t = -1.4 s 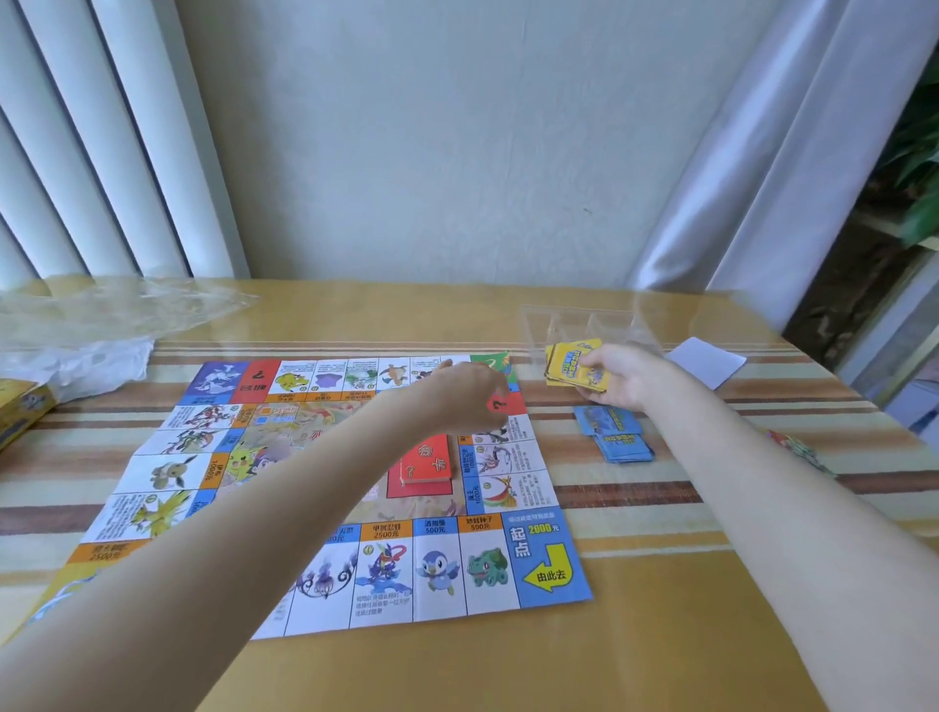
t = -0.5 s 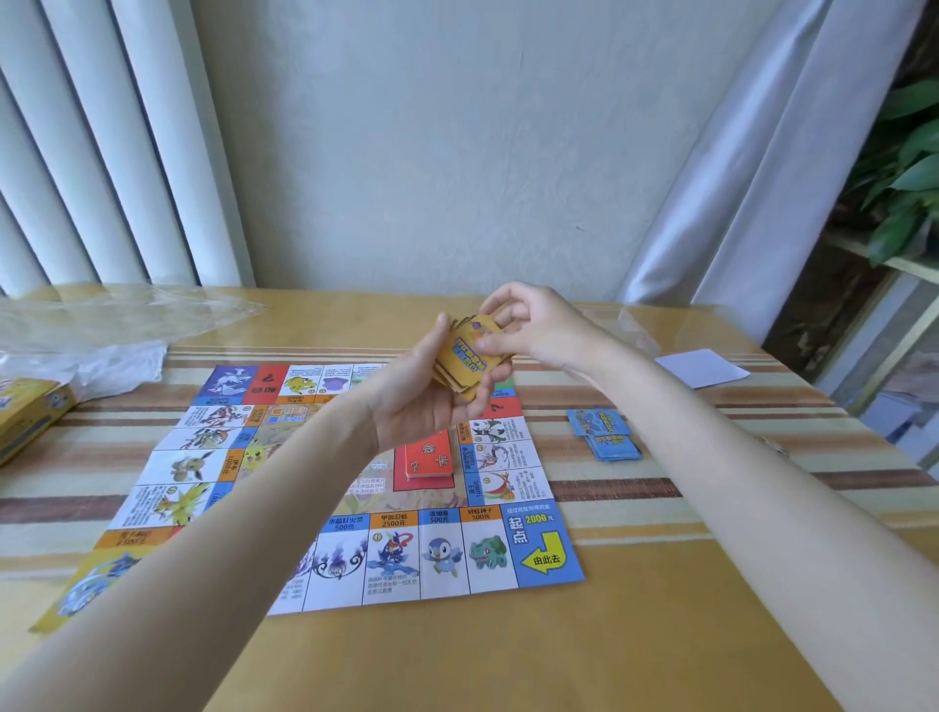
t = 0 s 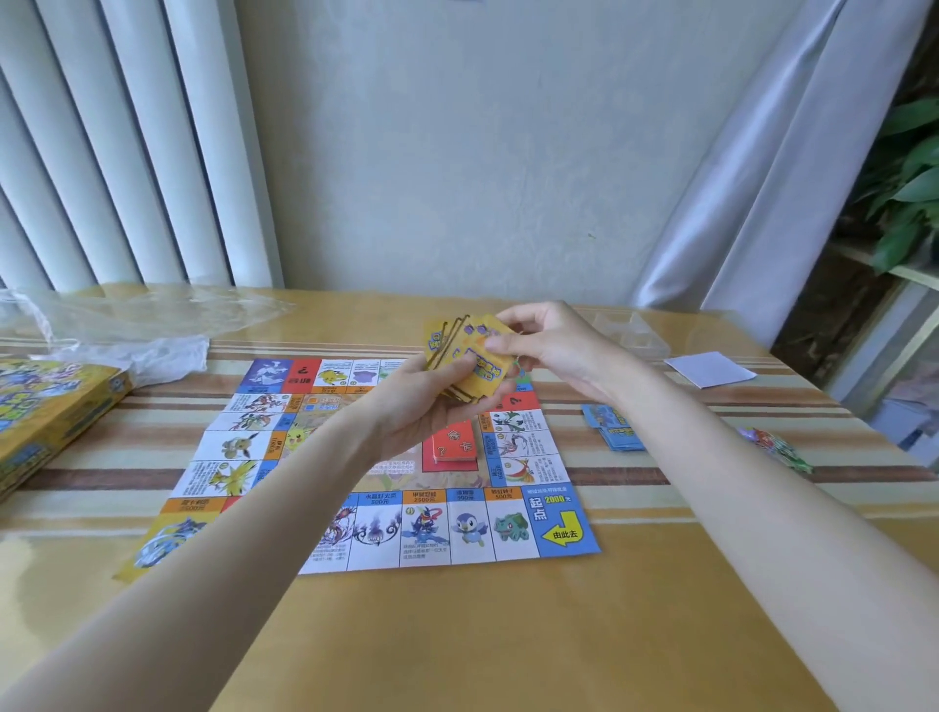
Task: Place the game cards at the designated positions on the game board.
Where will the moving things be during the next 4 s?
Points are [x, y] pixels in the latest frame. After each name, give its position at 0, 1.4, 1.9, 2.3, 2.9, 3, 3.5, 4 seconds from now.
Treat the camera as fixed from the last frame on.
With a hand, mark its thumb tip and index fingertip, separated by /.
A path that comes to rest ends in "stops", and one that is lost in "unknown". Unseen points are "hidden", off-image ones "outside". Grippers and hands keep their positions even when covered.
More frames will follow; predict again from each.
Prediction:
stack of yellow cards: [469, 358] [378, 362] [374, 470] [336, 487] [351, 492] [361, 492] [416, 486] [443, 496]
Greninja card (dark blue and red figure): hidden [406, 372] [408, 501] [429, 618] stops
Bulbasaur card (green figure): hidden hidden hidden [359, 498] [376, 501] [388, 503] [449, 525] [548, 611]
Lucario card (blue figure): hidden hidden hidden hidden hidden hidden [406, 512] [450, 519]
left hand: [478, 359]/[499, 355] [391, 372]/[406, 358] [393, 499]/[409, 470] [351, 506]/[363, 479] [371, 504]/[374, 484] [384, 508]/[389, 485] [430, 491]/[441, 487] [446, 500]/[457, 496]
right hand: [485, 346]/[477, 337] [416, 361]/[425, 360] [413, 482]/[428, 469] [429, 588]/[435, 568] [418, 518]/[439, 520] [432, 482]/[443, 492] [466, 505]/[473, 494] [543, 585]/[549, 577]

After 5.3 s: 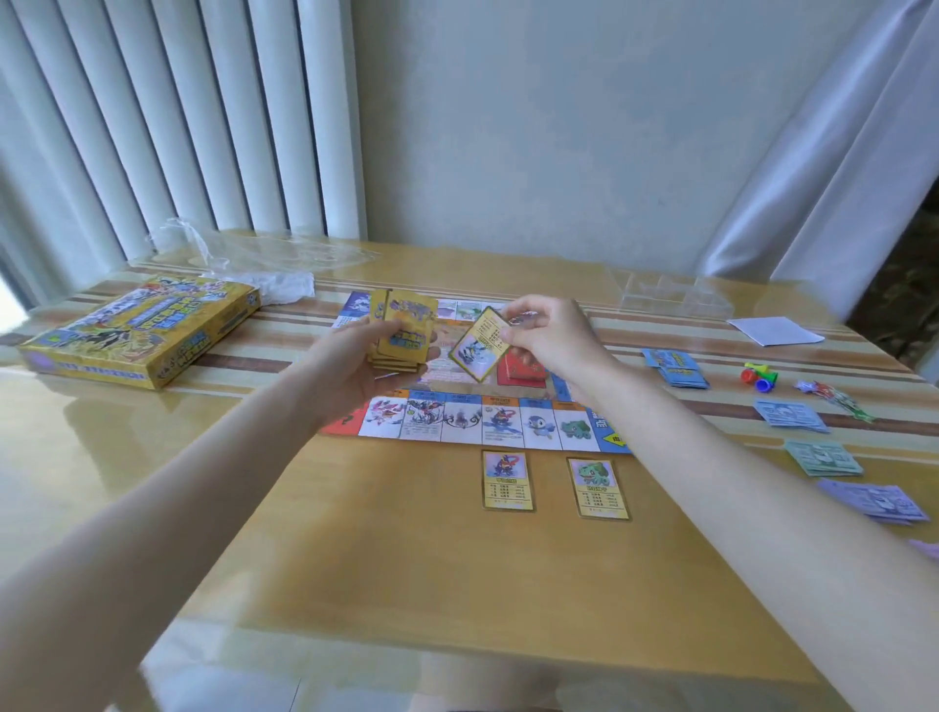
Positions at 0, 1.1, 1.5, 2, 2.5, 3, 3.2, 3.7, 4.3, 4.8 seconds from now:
stack of yellow cards: [402, 329] [381, 349] [417, 365] [411, 351] [386, 344] [377, 335] [369, 325] [306, 308] [221, 327] [271, 344]
Lucario card (blue figure): [483, 345] [424, 358] [448, 321] [449, 338] [417, 345] [423, 320] [407, 330] [340, 337] [258, 399] [264, 409]
left hand: [405, 323]/[417, 322] [391, 349]/[398, 340] [427, 362]/[428, 357] [427, 349]/[428, 346] [400, 347]/[406, 336] [386, 335]/[388, 326] [383, 326]/[386, 320] [319, 315]/[323, 303] [227, 330]/[227, 319] [281, 345]/[282, 338]
right hand: [500, 333]/[498, 325] [432, 344]/[425, 334] [467, 317]/[468, 296] [468, 329]/[456, 314] [426, 329]/[409, 311] [439, 330]/[428, 303] [419, 333]/[421, 335] [354, 319]/[353, 306] [274, 382]/[274, 378] [318, 306]/[312, 329]

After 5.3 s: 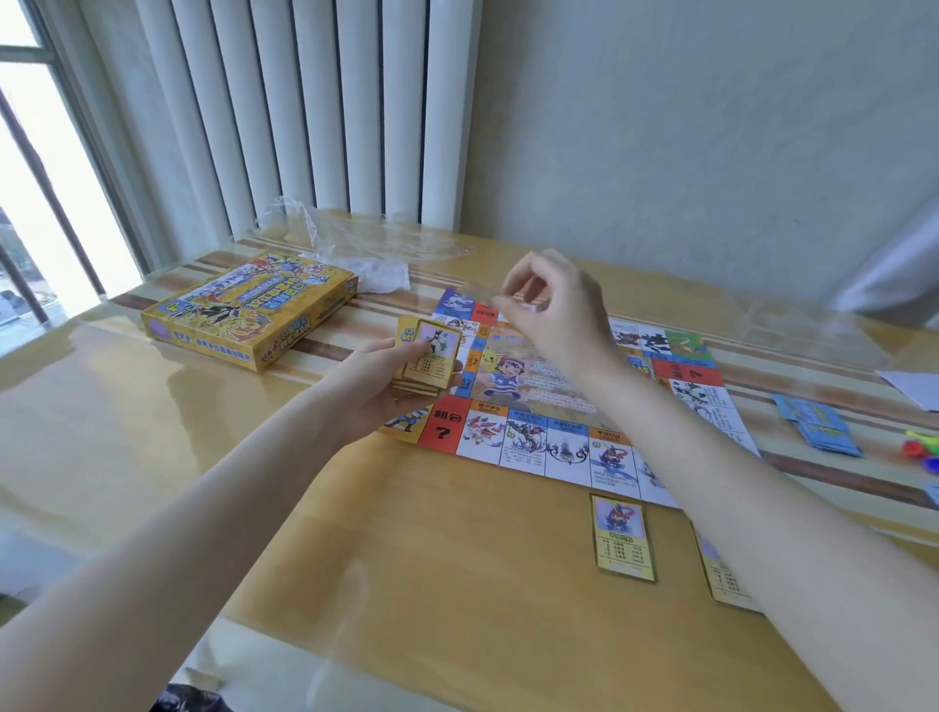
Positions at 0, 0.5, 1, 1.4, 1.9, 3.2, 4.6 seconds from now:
stack of yellow cards: [423, 355] [456, 350] [430, 315] [385, 296] [353, 302] [460, 287] [652, 343]
Psyduck card (yellow figure): [496, 295] [485, 352] [542, 325] [500, 337] [397, 343] [518, 288] [523, 288]
Gardevoir card (white and green figure): [433, 352] [437, 334] [441, 316] [397, 298] [363, 308] [465, 294] [761, 406]
left hand: [434, 343]/[447, 348] [465, 344]/[482, 338] [440, 309]/[449, 302] [393, 290]/[399, 282] [358, 300]/[364, 296] [467, 285]/[471, 281] [658, 328]/[671, 340]
right hand: [494, 297]/[504, 297] [486, 356]/[486, 317] [556, 321]/[556, 291] [521, 336]/[516, 325] [413, 334]/[418, 334] [521, 292]/[529, 284] [746, 385]/[741, 378]

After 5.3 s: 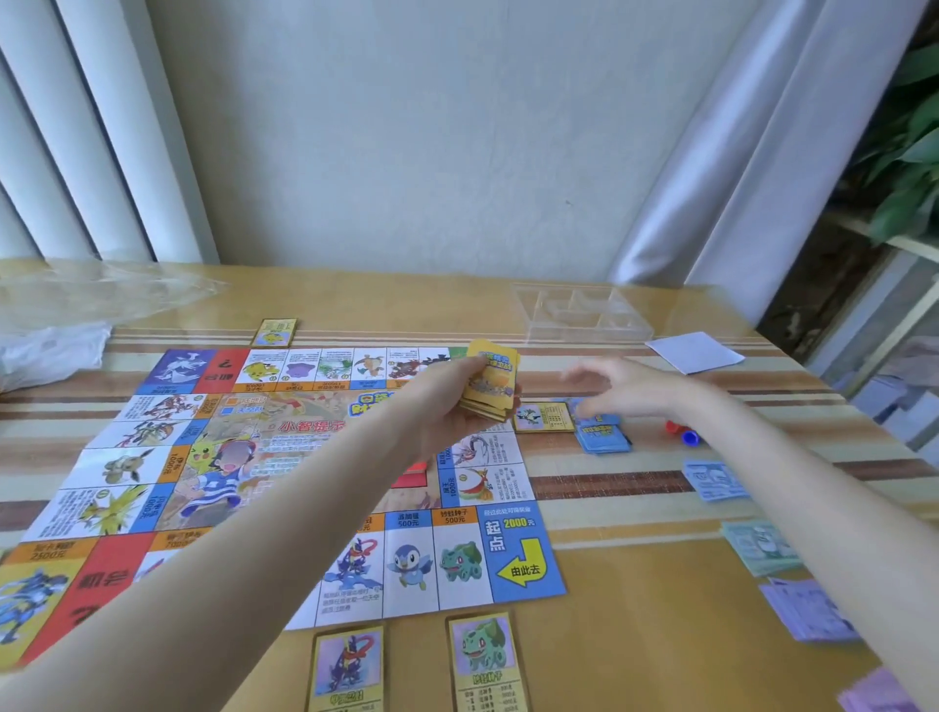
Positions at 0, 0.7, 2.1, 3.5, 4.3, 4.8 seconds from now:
stack of yellow cards: [490, 379] [525, 385] [358, 370] [29, 393] outside outside
Sylveon card (pink figure): hidden hidden [451, 329] [203, 405] [128, 516] [223, 398]
pile of blue cards: [599, 429] [622, 428] hidden [609, 425] stops
left hand: [489, 360]/[509, 375] [523, 364]/[547, 377] [346, 357]/[382, 365] [30, 393]/[39, 385] outside outside/[2, 384]
right hand: [568, 412]/[552, 383] [579, 397]/[578, 370] [448, 322]/[439, 311] [232, 404]/[224, 367] [150, 484]/[131, 482] [248, 372]/[237, 370]

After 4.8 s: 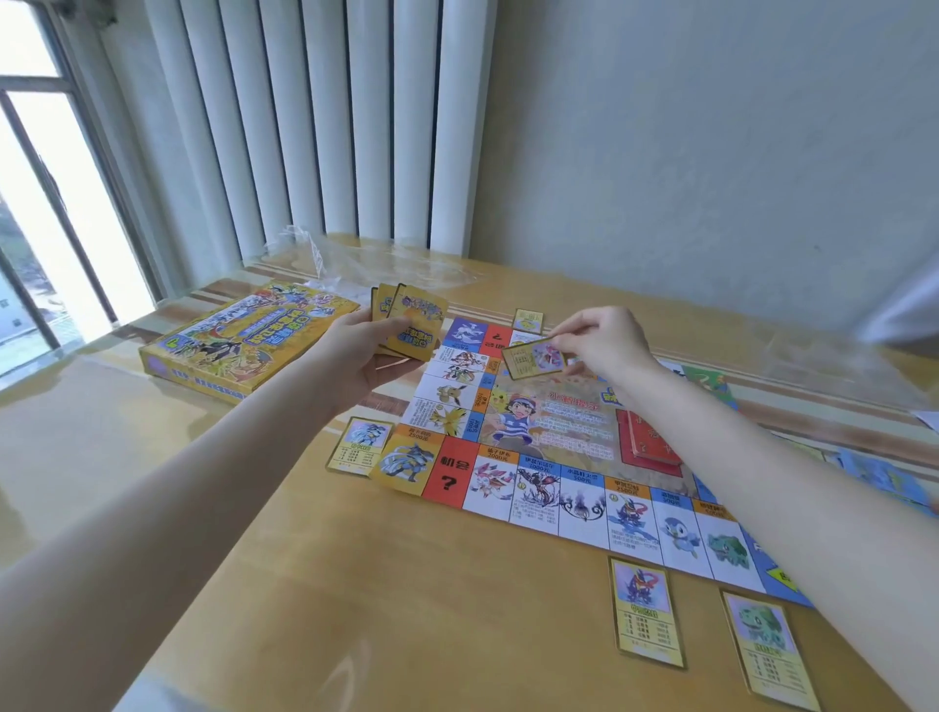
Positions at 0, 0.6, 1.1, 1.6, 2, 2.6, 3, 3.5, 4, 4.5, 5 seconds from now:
stack of yellow cards: [409, 321] [441, 322] [428, 312] [428, 309] [437, 304] [561, 315] [628, 323] [675, 357] [683, 374] [582, 365] [542, 354]
Sylveon card (pink figure): [534, 358] [532, 352] [516, 354] [495, 336] [510, 316] [661, 312] [710, 333] [730, 370] [722, 391] [622, 406] [606, 425]
left hand: [410, 322]/[415, 315] [443, 324]/[447, 320] [430, 312]/[433, 308] [429, 308]/[434, 305] [440, 303]/[445, 301] [562, 314]/[567, 311] [628, 321]/[634, 318] [674, 357]/[682, 353] [678, 376]/[697, 373] [579, 364]/[591, 365] [542, 353]/[550, 353]
right hand: [556, 343]/[552, 339] [555, 348]/[557, 339] [538, 349]/[541, 343] [517, 330]/[519, 324] [533, 312]/[533, 304] [683, 298]/[689, 288] [736, 322]/[744, 313] [743, 355]/[746, 346] [718, 355]/[715, 348] [633, 390]/[629, 378] [626, 403]/[611, 392]

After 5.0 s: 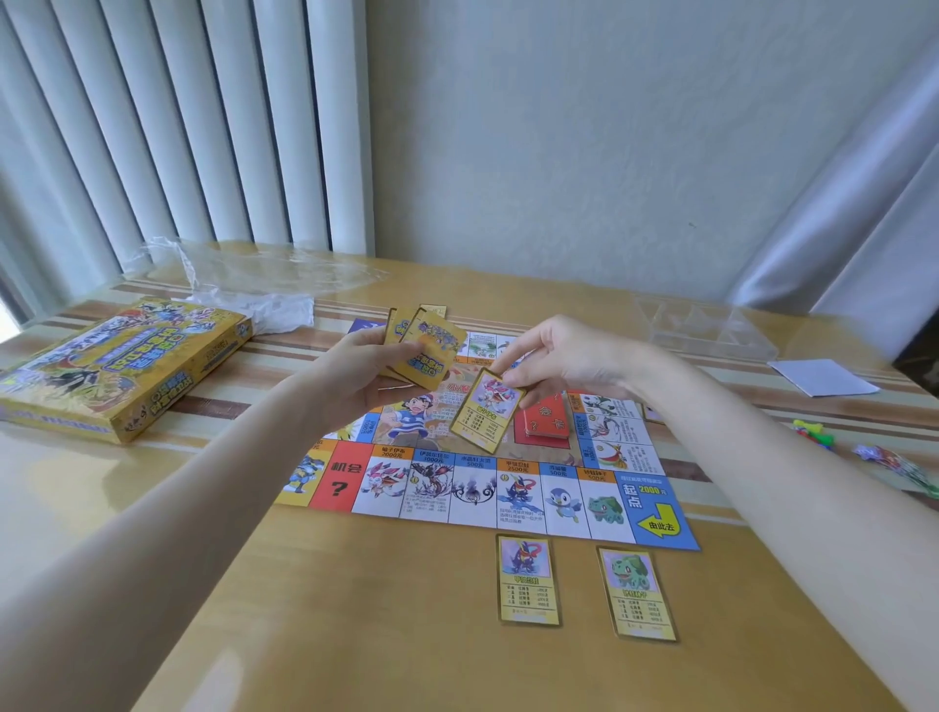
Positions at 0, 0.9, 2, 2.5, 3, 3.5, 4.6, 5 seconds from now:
stack of yellow cards: [424, 348] [306, 297] [334, 310] [372, 325] [424, 328] [434, 330] [408, 308] [405, 288]
Sylveon card (pink figure): [487, 410] [449, 329] [419, 348] [420, 342] [440, 334] hidden hidden hidden
Ditto card (purple blob): hidden hidden hidden hidden hidden hidden [475, 300] [495, 291]
left hand: [423, 347]/[432, 347] [307, 296]/[314, 287] [336, 309]/[344, 305] [367, 320]/[382, 313] [407, 341]/[441, 299] [428, 336]/[430, 346] [410, 305]/[418, 313] [405, 282]/[413, 289]
right hand: [503, 387]/[489, 378] [472, 341]/[478, 337] [416, 331]/[406, 328] [419, 321]/[424, 303] [438, 306]/[428, 310] [443, 320]/[434, 334] [481, 304]/[472, 280] [499, 297]/[506, 280]

